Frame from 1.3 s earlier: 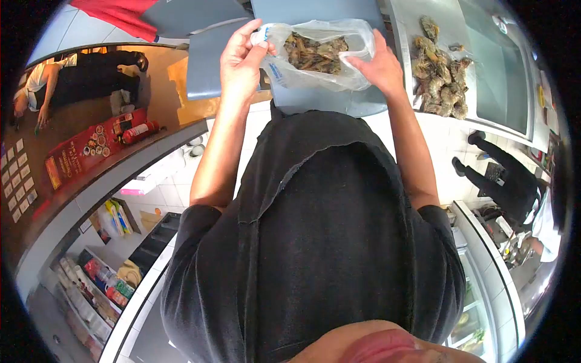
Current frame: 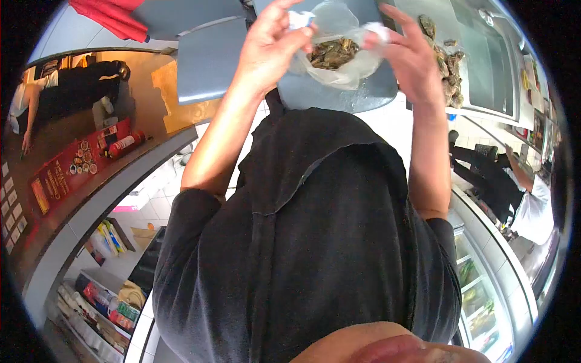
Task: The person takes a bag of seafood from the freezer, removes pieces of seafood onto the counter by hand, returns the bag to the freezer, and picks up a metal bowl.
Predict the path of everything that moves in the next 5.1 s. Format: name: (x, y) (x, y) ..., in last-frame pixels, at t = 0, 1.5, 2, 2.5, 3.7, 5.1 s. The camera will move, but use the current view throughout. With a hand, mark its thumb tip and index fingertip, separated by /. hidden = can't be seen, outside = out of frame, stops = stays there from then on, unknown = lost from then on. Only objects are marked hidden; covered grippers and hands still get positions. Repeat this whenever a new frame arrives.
clear plastic bag of seafood: (336, 53) hidden hidden (379, 72) (517, 63) (417, 121)

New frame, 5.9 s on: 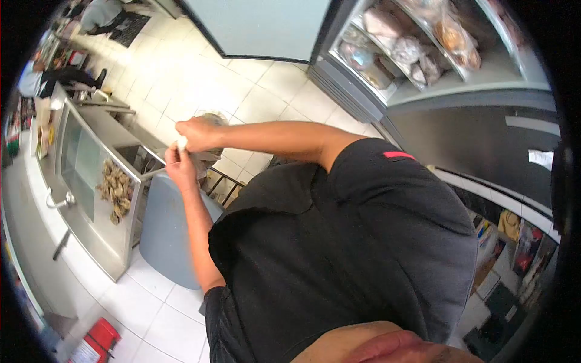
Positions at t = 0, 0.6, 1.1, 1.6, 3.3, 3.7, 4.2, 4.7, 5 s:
clear plastic bag of seafood: (205, 141) (326, 85) (389, 68) hidden hidden hidden hidden hidden hidden
left hand: (183, 147)/(182, 142) (316, 92)/(319, 81) (264, 114)/(261, 106) (182, 122)/(178, 119) (66, 102)/(65, 103) (62, 93)/(60, 94) (59, 94)/(58, 95) stops
right hand: (186, 145)/(184, 135) (332, 78)/(331, 82) (372, 69)/(374, 66) (218, 71)/(216, 68) (167, 45)/(171, 44) (112, 35)/(116, 35) (77, 72)/(82, 73) (63, 101)/(66, 104) (65, 100)/(67, 103)

